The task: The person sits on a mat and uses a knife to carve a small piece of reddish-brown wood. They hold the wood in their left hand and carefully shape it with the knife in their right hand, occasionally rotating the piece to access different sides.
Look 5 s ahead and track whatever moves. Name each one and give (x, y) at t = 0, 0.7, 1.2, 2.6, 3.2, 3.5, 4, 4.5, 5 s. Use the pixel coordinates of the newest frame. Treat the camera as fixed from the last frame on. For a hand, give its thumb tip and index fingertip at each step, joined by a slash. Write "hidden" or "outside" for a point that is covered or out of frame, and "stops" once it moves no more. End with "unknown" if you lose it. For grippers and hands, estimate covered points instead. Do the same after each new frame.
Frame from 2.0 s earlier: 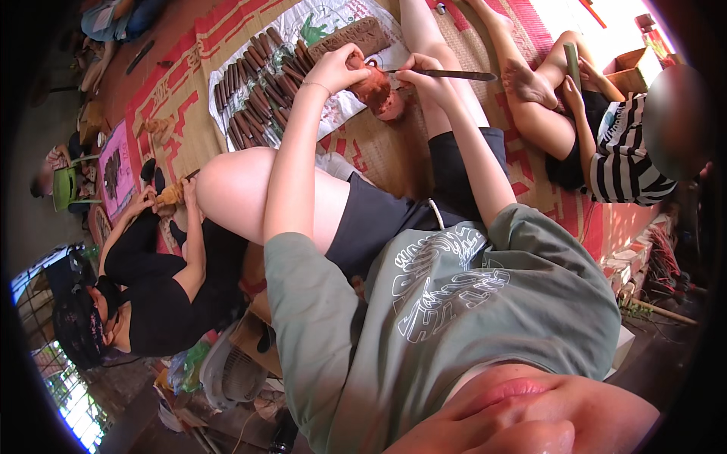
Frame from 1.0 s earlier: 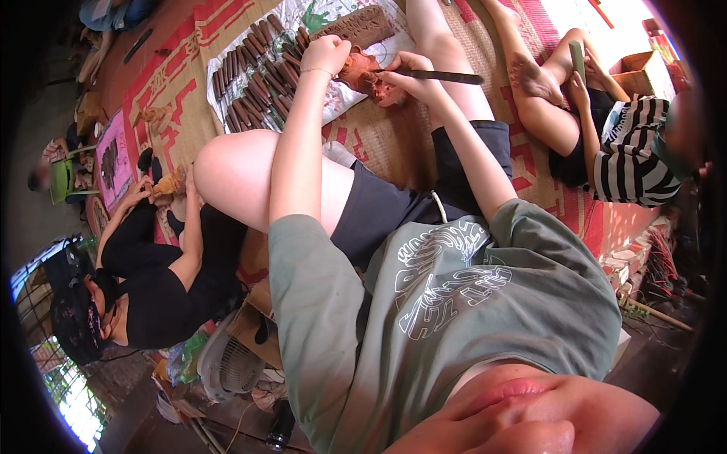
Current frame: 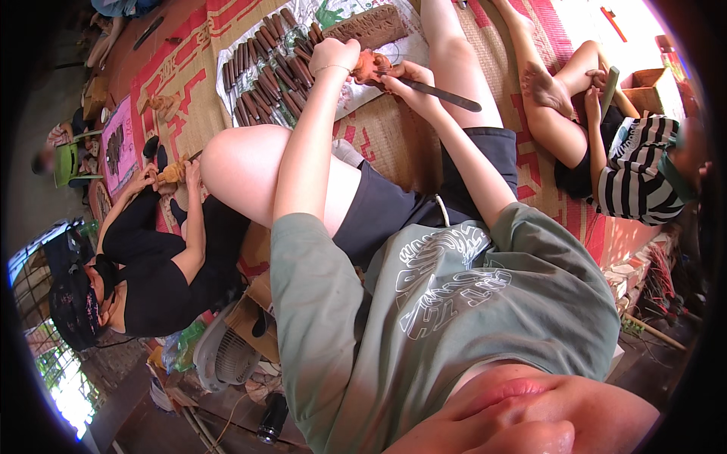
reddish-brown wooden figurine: (367, 67) (368, 67) (368, 67) (379, 69) (379, 70) (381, 70) (380, 71) (383, 74) (386, 80)
long dark carving knife: (433, 91) (435, 88) (433, 95) (442, 85) (441, 86) (444, 80) (449, 79) (445, 81) (443, 84)
left hand: (349, 42)/(345, 58) (350, 42)/(348, 60) (348, 44)/(347, 61) (365, 45)/(357, 54) (366, 47)/(357, 55) (369, 47)/(359, 55) (365, 49)/(357, 53) (374, 49)/(367, 50) (384, 53)/(376, 52)
right hand: (385, 80)/(391, 82) (389, 76)/(395, 80) (386, 81)/(395, 85) (397, 71)/(400, 73) (398, 75)/(402, 76) (402, 72)/(405, 73) (404, 74)/(406, 72) (396, 76)/(401, 72) (395, 77)/(400, 72)

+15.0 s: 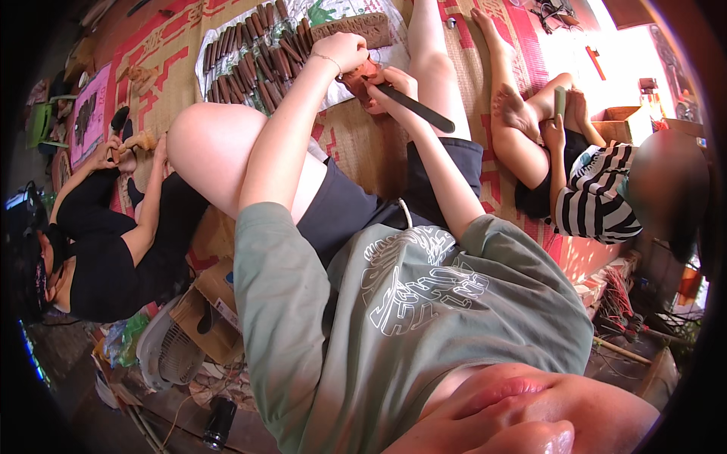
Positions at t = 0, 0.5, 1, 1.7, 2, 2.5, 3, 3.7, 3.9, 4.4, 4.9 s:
reddish-brown wooden figurine: (362, 78) (364, 79) (362, 78) (363, 79) (363, 79) (362, 78) (363, 77) (361, 81) (363, 82) (363, 94) (360, 92)
long dark carving knife: (411, 104) (415, 106) (417, 108) (418, 108) (413, 108) (415, 105) (409, 105) (403, 110) (425, 101) (425, 98) (435, 100)
right hand: (372, 86)/(377, 85) (376, 90)/(380, 87) (375, 91)/(380, 88) (376, 89)/(380, 84) (373, 88)/(376, 84) (376, 88)/(379, 85) (373, 89)/(378, 85) (372, 95)/(377, 96) (389, 82)/(394, 82) (387, 86)/(393, 87) (400, 81)/(403, 83)

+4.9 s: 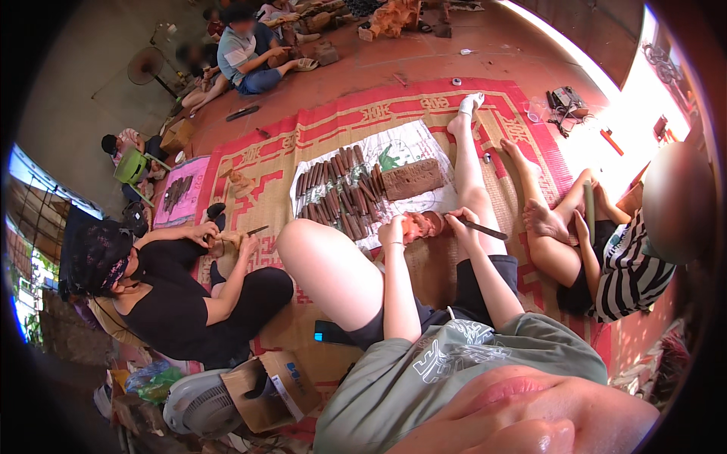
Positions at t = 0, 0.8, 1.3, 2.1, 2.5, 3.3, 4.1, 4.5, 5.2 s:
reddish-brown wooden figurine: (419, 226) (416, 210) (427, 208) (426, 209) (425, 217) (429, 221) (432, 221) (431, 221) (425, 221)
long dark carving knife: (477, 227) (474, 227) (474, 224) (487, 224) (483, 224) (481, 217) (451, 182) (457, 186) (486, 195)
left hand: (402, 216)/(401, 222) (404, 218)/(405, 217) (421, 216)/(431, 212) (436, 214)/(436, 213) (434, 229)/(438, 230) (437, 233)/(449, 237) (445, 231)/(458, 234) (446, 229)/(458, 233) (431, 227)/(449, 229)
right hand: (449, 215)/(451, 217) (446, 216)/(449, 218) (450, 213)/(452, 212) (461, 209)/(462, 209) (457, 212)/(459, 212) (453, 214)/(455, 212) (440, 205)/(445, 204) (444, 208)/(449, 208) (464, 201)/(463, 203)

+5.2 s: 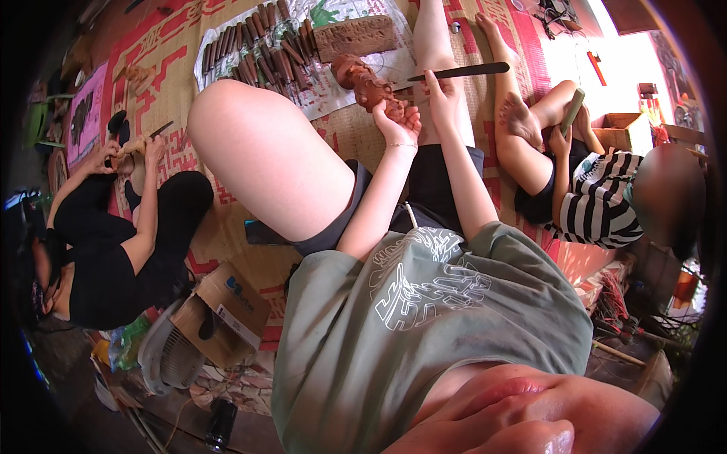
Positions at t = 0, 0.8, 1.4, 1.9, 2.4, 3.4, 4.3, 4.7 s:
reddish-brown wooden figurine: (373, 91) (370, 88) (369, 88) (368, 91) (373, 80) (387, 68) (372, 69) (363, 62)
long dark carving knife: (459, 72) (452, 74) (440, 76) (414, 54) (435, 65) stops
left hand: (380, 99)/(404, 103) (389, 94)/(401, 104) (389, 95)/(399, 105) (386, 97)/(396, 104) (394, 107)/(388, 119) (364, 54)/(352, 64) (363, 26)/(351, 37) (358, 19)/(350, 28)
right hand: (428, 73)/(426, 74) (418, 75)/(417, 73) (407, 77)/(406, 82) (387, 71)/(388, 75) (409, 71)/(406, 72) (406, 72)/(402, 76) (405, 74)/(403, 73) (407, 75)/(405, 70)

